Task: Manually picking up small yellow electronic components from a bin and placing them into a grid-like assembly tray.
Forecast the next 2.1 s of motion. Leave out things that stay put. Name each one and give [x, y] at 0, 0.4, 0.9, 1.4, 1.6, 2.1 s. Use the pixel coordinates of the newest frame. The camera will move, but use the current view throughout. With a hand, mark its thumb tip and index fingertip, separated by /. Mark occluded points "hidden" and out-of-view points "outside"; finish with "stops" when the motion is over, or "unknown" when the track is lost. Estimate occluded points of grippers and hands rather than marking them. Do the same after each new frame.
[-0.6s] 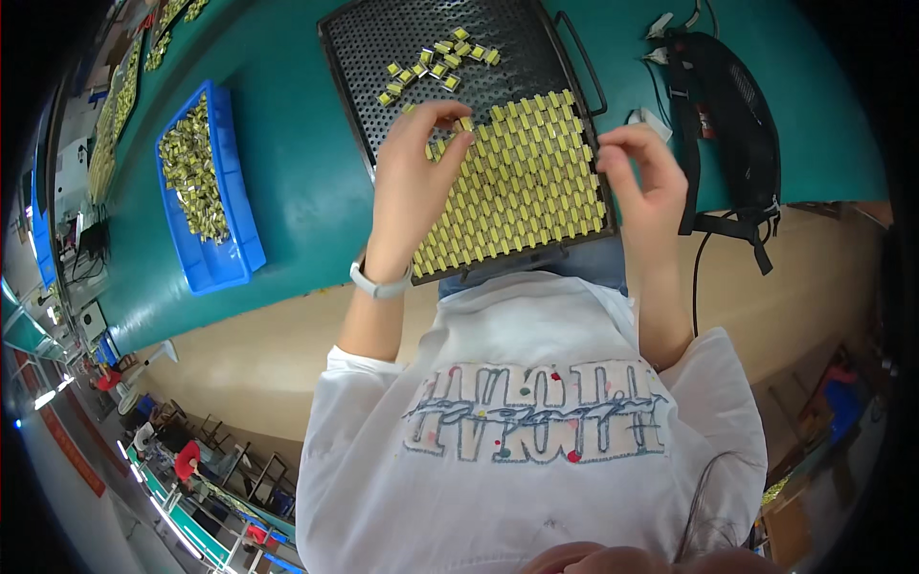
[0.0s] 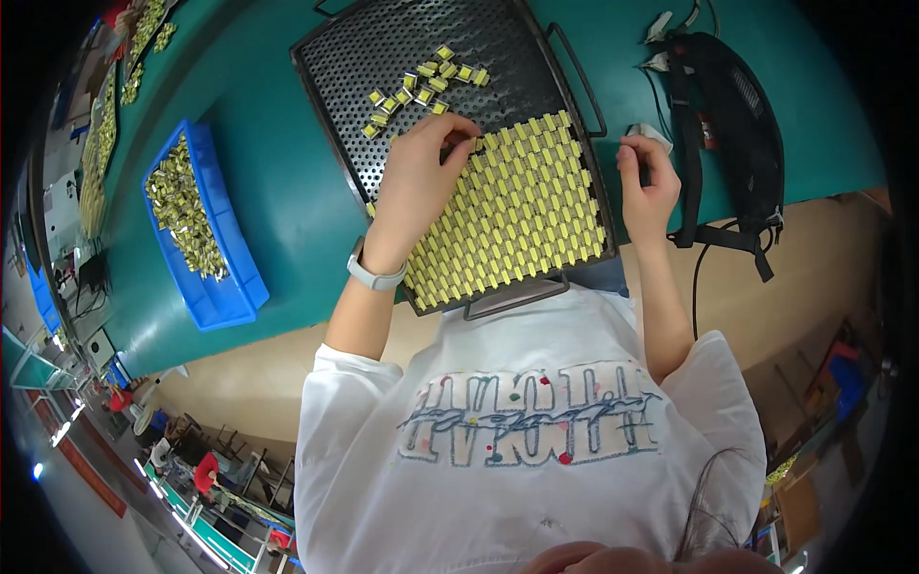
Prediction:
small yellow electronic component: [478, 143] [479, 146] [474, 147] [452, 135] hidden hidden
left hand: [467, 144]/[470, 129] [471, 146]/[474, 135] [470, 139]/[464, 137] [438, 127]/[434, 119] [403, 126]/[401, 121] [350, 117]/[347, 101]
right hand: [624, 147]/[623, 141] [624, 152]/[624, 146] [618, 150]/[617, 144] [609, 142]/[606, 135] [601, 135]/[600, 129] [656, 102]/[651, 91]

